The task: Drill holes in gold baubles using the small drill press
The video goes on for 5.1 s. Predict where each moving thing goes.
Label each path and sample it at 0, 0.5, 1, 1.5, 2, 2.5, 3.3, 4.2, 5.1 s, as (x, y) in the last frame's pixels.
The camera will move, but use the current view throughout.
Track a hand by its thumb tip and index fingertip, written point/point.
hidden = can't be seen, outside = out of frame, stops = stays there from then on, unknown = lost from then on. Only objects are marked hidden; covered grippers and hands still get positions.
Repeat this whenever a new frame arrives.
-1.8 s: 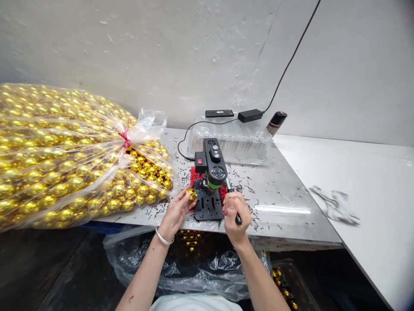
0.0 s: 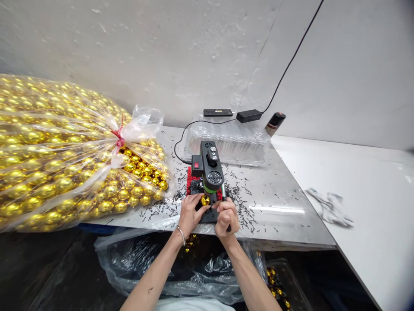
drill press lever with black grip: (228, 225) (242, 212) (235, 220) (235, 222) (234, 222) (234, 223) (233, 225) (232, 225) (228, 225)
gold bauble: hidden hidden hidden hidden (186, 196) (203, 199) (197, 199) (205, 201) (205, 200)
left hand: (207, 203)/(205, 195) (205, 205)/(203, 196) (168, 198)/(175, 195) (172, 183)/(169, 186) (187, 195)/(186, 192) (205, 202)/(202, 193) (199, 203)/(198, 193) (207, 204)/(205, 196) (207, 204)/(205, 195)
right hand: (224, 215)/(217, 220) (231, 195)/(228, 212) (227, 203)/(224, 218) (227, 205)/(222, 217) (227, 205)/(222, 217) (226, 206)/(222, 220) (224, 208)/(221, 220) (225, 210)/(220, 220) (225, 213)/(219, 221)

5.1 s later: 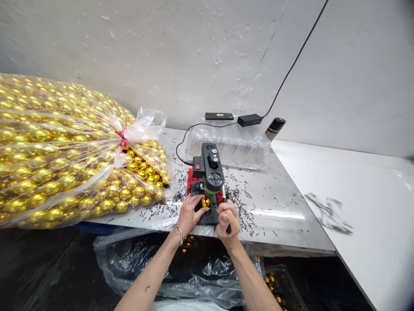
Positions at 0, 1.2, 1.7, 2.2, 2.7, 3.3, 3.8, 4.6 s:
drill press lever with black grip: (228, 226) (233, 222) (234, 224) (234, 224) (233, 224) (228, 227) (241, 215) (235, 222)
gold bauble: hidden hidden (180, 201) (201, 201) (206, 201) (206, 202) (203, 203) hidden
left hand: (207, 206)/(206, 197) (169, 180)/(170, 179) (182, 201)/(182, 199) (203, 204)/(202, 194) (206, 206)/(206, 197) (207, 205)/(206, 197) (205, 208)/(204, 198) (168, 183)/(169, 187)
right hand: (225, 214)/(219, 222) (227, 206)/(222, 220) (227, 207)/(221, 219) (227, 208)/(222, 222) (227, 209)/(221, 221) (225, 216)/(218, 221) (231, 199)/(226, 213) (227, 206)/(223, 220)

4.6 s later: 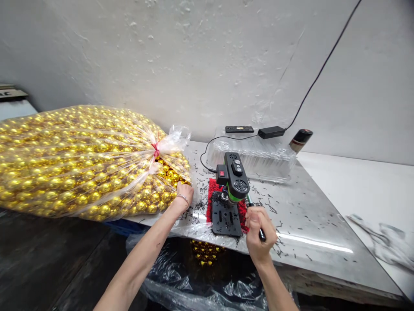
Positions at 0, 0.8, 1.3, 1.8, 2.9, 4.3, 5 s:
drill press lever with black grip: (261, 232) (260, 234) (260, 235) (252, 239) (262, 233) (260, 235) (254, 238)
left hand: (191, 190)/(192, 194) (225, 209)/(221, 204) (228, 216)/(226, 206) (229, 216)/(228, 206) (187, 194)/(189, 194) (227, 216)/(226, 207) (229, 215)/(227, 208)
right hand: (252, 215)/(248, 229) (252, 216)/(247, 226) (252, 217)/(247, 230) (249, 226)/(241, 233) (253, 213)/(248, 227) (253, 216)/(248, 230) (249, 226)/(242, 233)

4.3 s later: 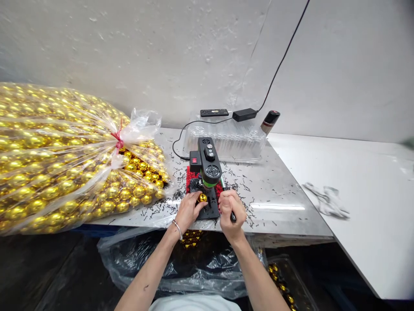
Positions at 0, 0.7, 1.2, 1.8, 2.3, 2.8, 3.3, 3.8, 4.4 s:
gold bauble: (202, 199) (205, 197) (205, 196) (193, 264) hidden hidden hidden hidden hidden
gold bauble: hidden hidden hidden hidden hidden (196, 199) (205, 197) stops
left hand: (205, 201)/(204, 193) (207, 200)/(205, 193) (207, 200)/(206, 192) (194, 226)/(194, 215) (167, 180)/(171, 177) (198, 199)/(197, 193) (206, 200)/(205, 192) stops
right hand: (226, 199)/(221, 213) (223, 209)/(217, 216) (222, 208)/(218, 215) (225, 198)/(221, 210) (224, 198)/(221, 211) (225, 200)/(220, 211) (224, 201)/(219, 210) (224, 208)/(218, 216) (225, 202)/(219, 212)

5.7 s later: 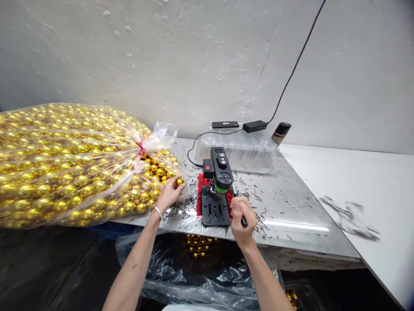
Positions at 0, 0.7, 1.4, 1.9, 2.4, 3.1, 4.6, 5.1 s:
drill press lever with black grip: (243, 220) (242, 221) (240, 224) (234, 224) (248, 215) (244, 219) (243, 222) (238, 225)
gold bauble: (179, 182) (213, 204) (216, 205) (216, 206) (216, 232) hidden hidden hidden
left hand: (185, 184)/(184, 178) (215, 207)/(214, 200) (217, 208)/(216, 201) (218, 208)/(216, 200) (219, 239)/(218, 223) (183, 181)/(179, 181) (218, 207)/(216, 200) (217, 207)/(216, 200)
right hand: (235, 205)/(232, 216) (235, 206)/(230, 214) (235, 213)/(230, 220) (231, 216)/(226, 222) (239, 200)/(235, 211) (237, 204)/(233, 215) (236, 208)/(231, 219) (234, 215)/(228, 220)

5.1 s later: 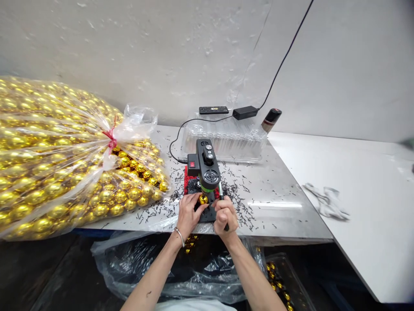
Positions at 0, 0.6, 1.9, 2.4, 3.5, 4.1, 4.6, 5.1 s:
drill press lever with black grip: (226, 225) (238, 218) (232, 223) (232, 224) (228, 226) (238, 220) (234, 221) (232, 223)
gold bauble: (203, 199) (203, 226) hidden hidden hidden hidden hidden hidden
gold bauble: hidden hidden (182, 202) (201, 199) (204, 201) (204, 200) (190, 252) hidden
left hand: (204, 202)/(204, 195) (206, 232)/(204, 217) (183, 201)/(184, 194) (203, 203)/(200, 194) (207, 205)/(205, 196) (207, 203)/(204, 193) (189, 238)/(192, 226) (174, 177)/(172, 173)
right hand: (222, 215)/(215, 220) (227, 199)/(223, 213) (225, 205)/(219, 219) (224, 207)/(220, 219) (223, 218)/(217, 223) (229, 203)/(223, 217) (225, 204)/(221, 218) (225, 206)/(220, 220)

